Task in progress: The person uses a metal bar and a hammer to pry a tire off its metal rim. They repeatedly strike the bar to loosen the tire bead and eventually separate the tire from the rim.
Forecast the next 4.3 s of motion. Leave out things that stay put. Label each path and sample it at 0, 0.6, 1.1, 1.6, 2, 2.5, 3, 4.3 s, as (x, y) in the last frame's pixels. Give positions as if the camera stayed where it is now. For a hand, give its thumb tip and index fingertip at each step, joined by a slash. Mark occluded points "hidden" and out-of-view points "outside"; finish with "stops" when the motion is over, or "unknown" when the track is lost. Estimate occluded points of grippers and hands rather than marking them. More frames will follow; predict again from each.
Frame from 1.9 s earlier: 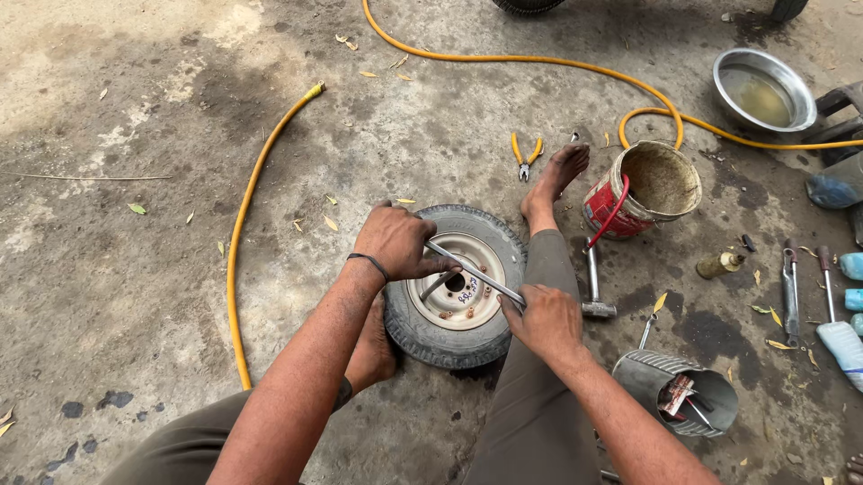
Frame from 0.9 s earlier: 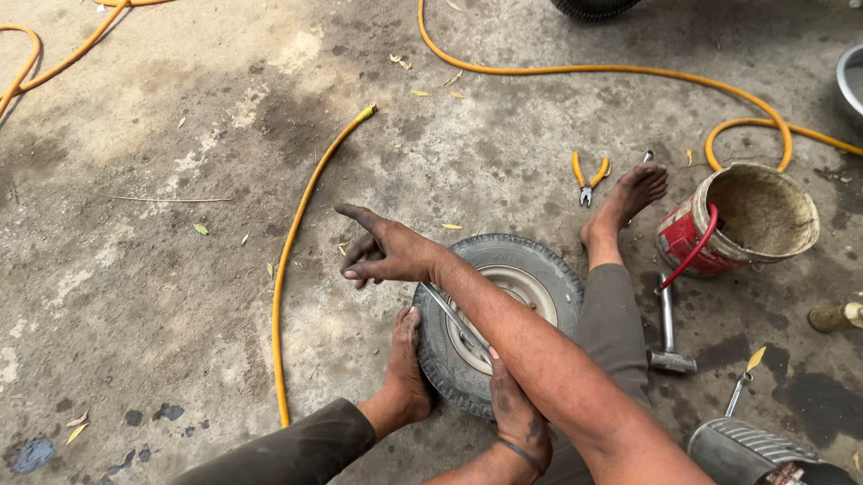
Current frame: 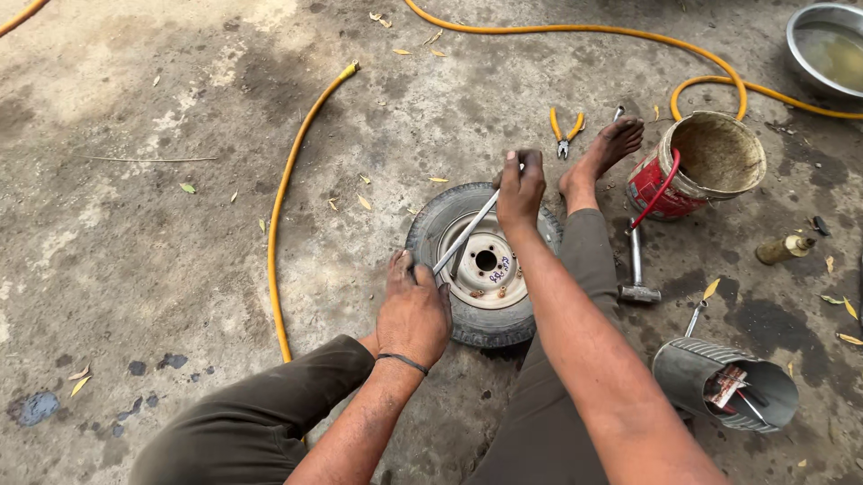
metal T-handle socket wrench: (471, 228) (452, 232) (472, 228) (476, 225) (474, 242) (473, 231) (474, 233) (471, 247)
left hand: (446, 284)/(422, 270) (457, 200)/(435, 209) (424, 250)/(416, 247) (436, 282)/(407, 254) (479, 241)/(461, 233) (448, 225)/(428, 238) (472, 284)/(454, 268) (462, 223)/(444, 213)
right hand: (517, 153)/(512, 162) (444, 265)/(454, 229) (531, 180)/(552, 160) (486, 214)/(559, 200) (450, 253)/(425, 200) (519, 213)/(534, 214) (459, 230)/(462, 176) (483, 266)/(464, 238)

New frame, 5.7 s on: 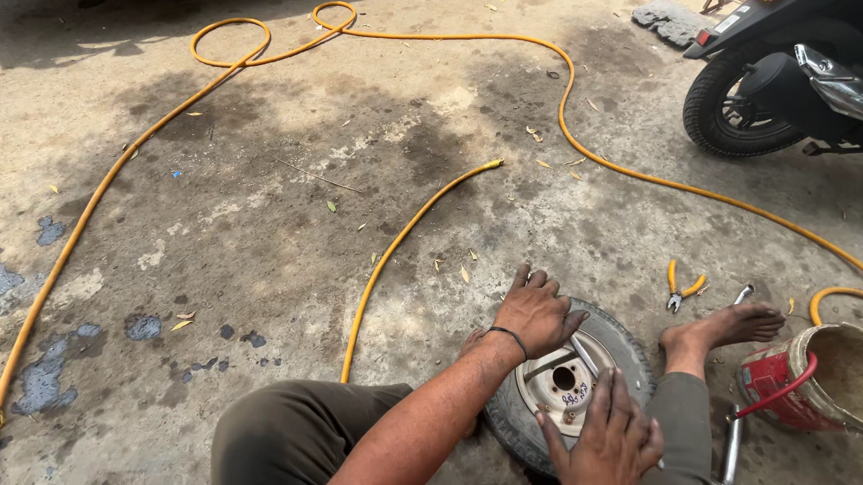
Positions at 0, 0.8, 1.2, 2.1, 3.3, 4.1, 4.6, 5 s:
metal T-handle socket wrench: (580, 349) (574, 358) (589, 347) (637, 383) (589, 359) (573, 409) (574, 396) (536, 350)
long yellow air hose: (47, 287) (47, 287) (47, 287) (47, 287) outside outside (374, 320) (466, 269)
left hand: (570, 322)/(545, 321) (606, 328)/(584, 310) (578, 377)/(554, 358) outside (437, 353)/(439, 350) (55, 218)/(47, 231) (412, 325)/(412, 306) (524, 325)/(516, 308)
right hand: (545, 422)/(605, 382) (573, 378)/(567, 350) (608, 310)/(621, 290) (662, 347)/(666, 329) (575, 343)/(582, 323) (560, 384)/(562, 360) (557, 374)/(555, 353) (526, 355)/(529, 338)

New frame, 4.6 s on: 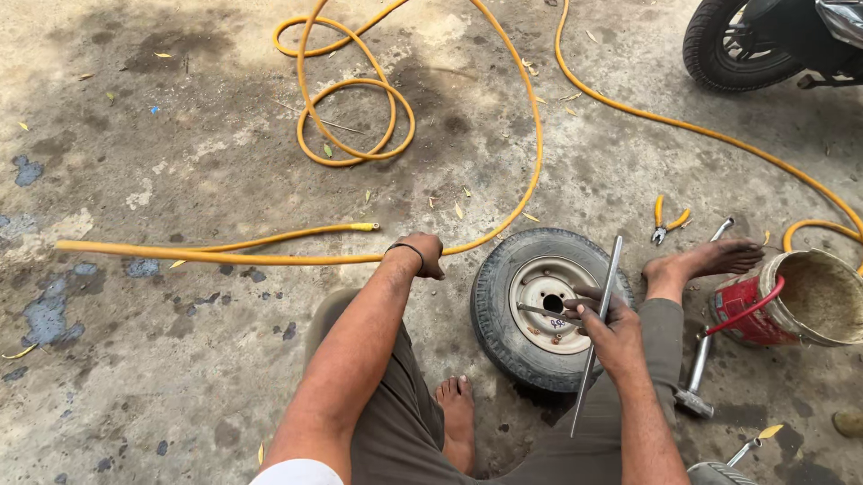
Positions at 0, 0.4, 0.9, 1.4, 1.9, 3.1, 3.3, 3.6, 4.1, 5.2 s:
metal T-handle socket wrench: (599, 327) (568, 284) (569, 266) (559, 317) (568, 285) (593, 316) (575, 312) (590, 329) (577, 360) (566, 277)
long yellow air hose: (411, 255) (511, 202) stops
left hand: (443, 263)/(442, 245) (562, 258)/(554, 243) (552, 319)/(543, 276) (566, 274)/(545, 259) (615, 316)/(625, 298) (604, 325)/(589, 328) (600, 318)/(592, 323) (588, 344)/(583, 341) (533, 322)/(540, 306) (448, 284)/(439, 272)
right hand: (584, 308)/(581, 289) (555, 290)/(557, 276) (566, 232)/(602, 205) (573, 302)/(571, 283) (498, 297)/(499, 236) (588, 274)/(626, 250) (513, 331)/(521, 328) (599, 334)/(623, 332) (564, 349)/(568, 334) (558, 285)/(574, 285)

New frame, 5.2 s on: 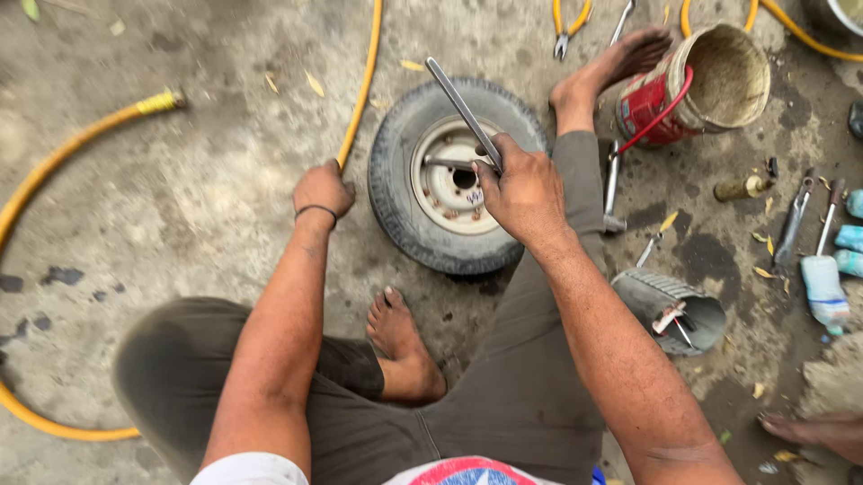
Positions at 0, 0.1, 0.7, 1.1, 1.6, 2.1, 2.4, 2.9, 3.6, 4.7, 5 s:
metal T-handle socket wrench: (488, 148) (506, 124) (492, 113) (498, 129) (449, 96) (459, 102) (464, 109) (484, 87) (490, 122) (483, 90) (465, 115)
left hand: (352, 185)/(337, 173) (355, 180)/(341, 169) (500, 116)/(491, 70) (516, 75)/(481, 91) (420, 125)/(393, 133) (458, 116)/(474, 139) (500, 28)/(474, 29) (524, 75)/(482, 90) (505, 154)/(499, 167) (480, 92)/(444, 104) (439, 46)/(403, 14)
right hand: (482, 163)/(499, 155) (483, 145)/(507, 137) (485, 155)/(514, 124) (493, 178)/(534, 143) (511, 91)/(529, 50) (428, 53)/outside (469, 175)/(474, 162) (528, 127)/(524, 114) (526, 54)/(515, 35) (554, 74)/(583, 52) (452, 65)/(462, 75)

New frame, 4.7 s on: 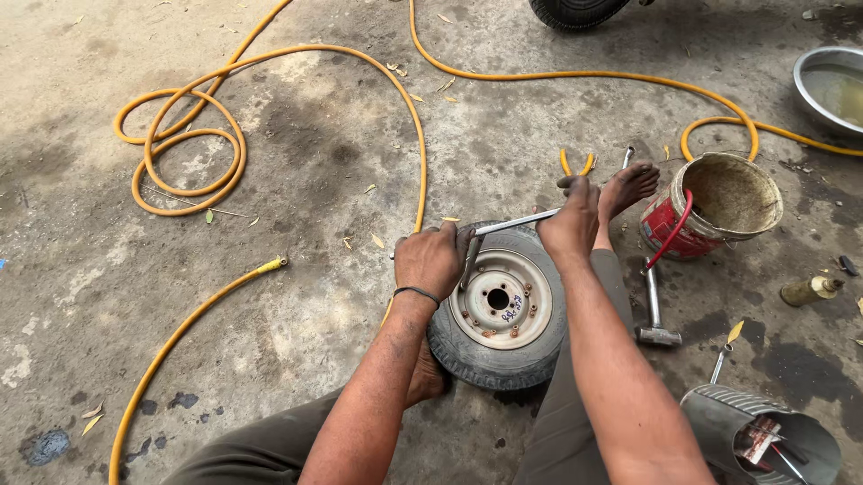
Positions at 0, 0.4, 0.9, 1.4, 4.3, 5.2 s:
metal T-handle socket wrench: (483, 230) (472, 250) (488, 244) (526, 245) (500, 262) (475, 246)
left hand: (473, 233)/(448, 244) (431, 206)/(406, 190) (492, 180)/(479, 195) (502, 289)/(498, 277) unknown
right hand: (546, 212)/(567, 194) (457, 215)/(467, 221) (508, 305)/(515, 287) (514, 227)/(512, 215) (506, 307)/(512, 274) (482, 260)/(473, 247)

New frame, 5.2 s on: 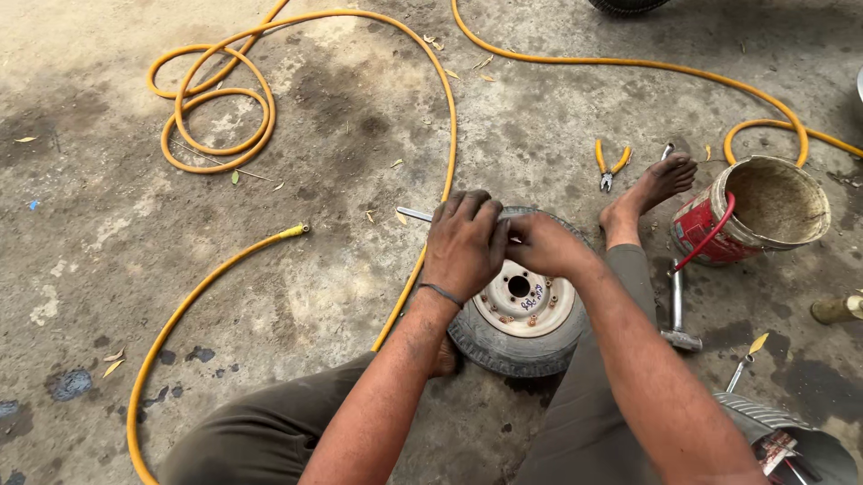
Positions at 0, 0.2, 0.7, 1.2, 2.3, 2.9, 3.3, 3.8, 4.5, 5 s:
metal T-handle socket wrench: (499, 236) (485, 242) (510, 248) (489, 268) (487, 258) (545, 243) (554, 230) (553, 256) (610, 298) (602, 226)
left hand: (504, 223)/(491, 215) (474, 199)/(459, 209) (516, 302)/(495, 272) (505, 210)/(492, 211) (501, 233)/(482, 229) (562, 267)/(542, 240) (561, 246)/(552, 254) (556, 266)/(553, 260) (478, 245)/(469, 239) (476, 264)/(470, 255)
right hand: (502, 250)/(494, 236) (495, 289)/(521, 244) (500, 223)/(541, 165) (480, 304)/(511, 260) (495, 270)/(504, 268) (439, 230)/(437, 188) (598, 197)/(640, 174) (565, 267)/(590, 267) (593, 305)/(595, 295) (609, 219)/(610, 215)

